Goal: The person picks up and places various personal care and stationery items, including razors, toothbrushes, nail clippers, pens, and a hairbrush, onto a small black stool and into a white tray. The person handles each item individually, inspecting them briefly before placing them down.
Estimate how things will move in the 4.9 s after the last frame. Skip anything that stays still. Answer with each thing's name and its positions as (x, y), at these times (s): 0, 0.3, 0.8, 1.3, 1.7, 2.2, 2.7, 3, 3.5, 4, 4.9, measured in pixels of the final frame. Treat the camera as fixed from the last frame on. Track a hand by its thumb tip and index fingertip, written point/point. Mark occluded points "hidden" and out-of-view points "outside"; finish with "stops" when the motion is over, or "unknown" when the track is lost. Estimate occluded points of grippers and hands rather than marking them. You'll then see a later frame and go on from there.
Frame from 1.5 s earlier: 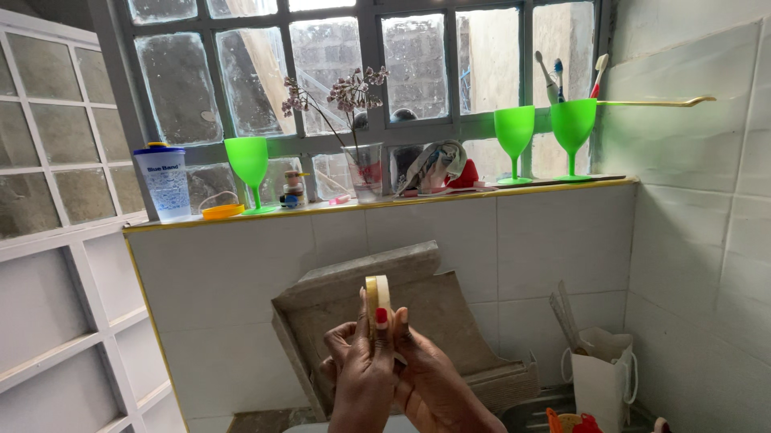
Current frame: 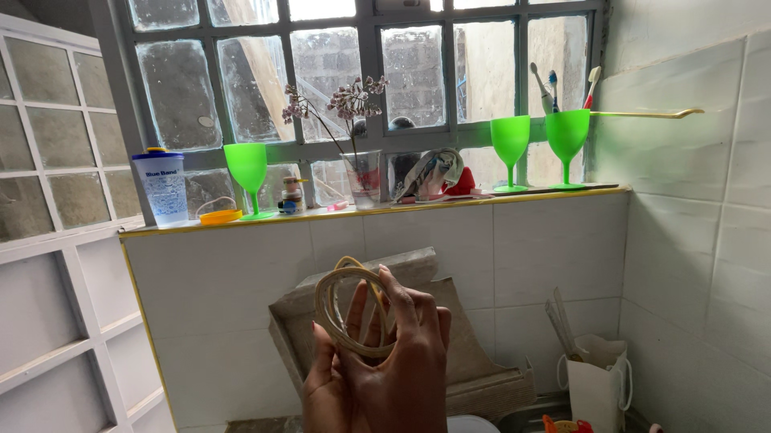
pair of tape rolls, tan and cream: (354, 310) (353, 296) (378, 297) (443, 302) (509, 281) (634, 273) (629, 295) (623, 313) (616, 333) (604, 350) hidden
left hand: (314, 321)/(367, 287) (327, 325)/(343, 285) (378, 327)/(361, 290) (440, 322)/(429, 283) (518, 303)/(491, 268) (630, 297)/(601, 261) (625, 310)/(610, 295) (609, 326)/(606, 325) (599, 353)/(601, 342) (597, 361)/(599, 351) (600, 354)/(602, 343)
right hand: (333, 344)/(385, 265) (340, 329)/(387, 272) (391, 333)/(389, 304) (441, 357)/(453, 310) (541, 323)/(529, 272) (621, 287)/(606, 243) (617, 304)/(610, 282) (610, 323)/(612, 306) (605, 348)/(611, 330) (604, 364)/(603, 349) (604, 363)/(592, 342)

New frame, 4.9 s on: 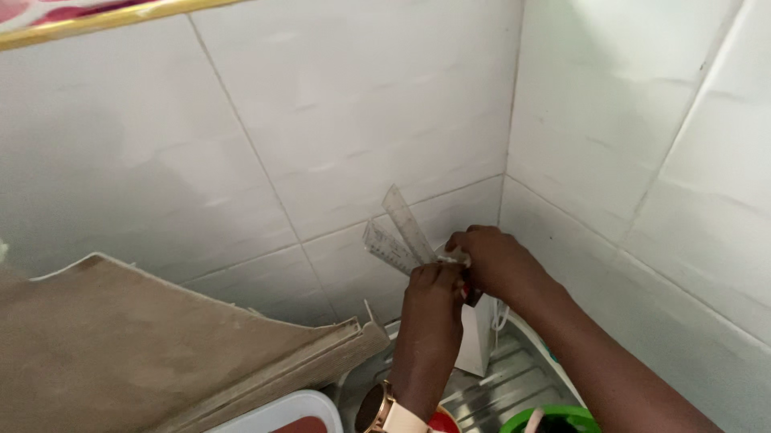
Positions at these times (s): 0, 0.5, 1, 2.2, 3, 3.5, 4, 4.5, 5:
left hand: (457, 291)/(463, 267) (259, 387)/(275, 331) outside unknown
right hand: (468, 290)/(453, 253) (387, 257)/(382, 238) outside outside unknown

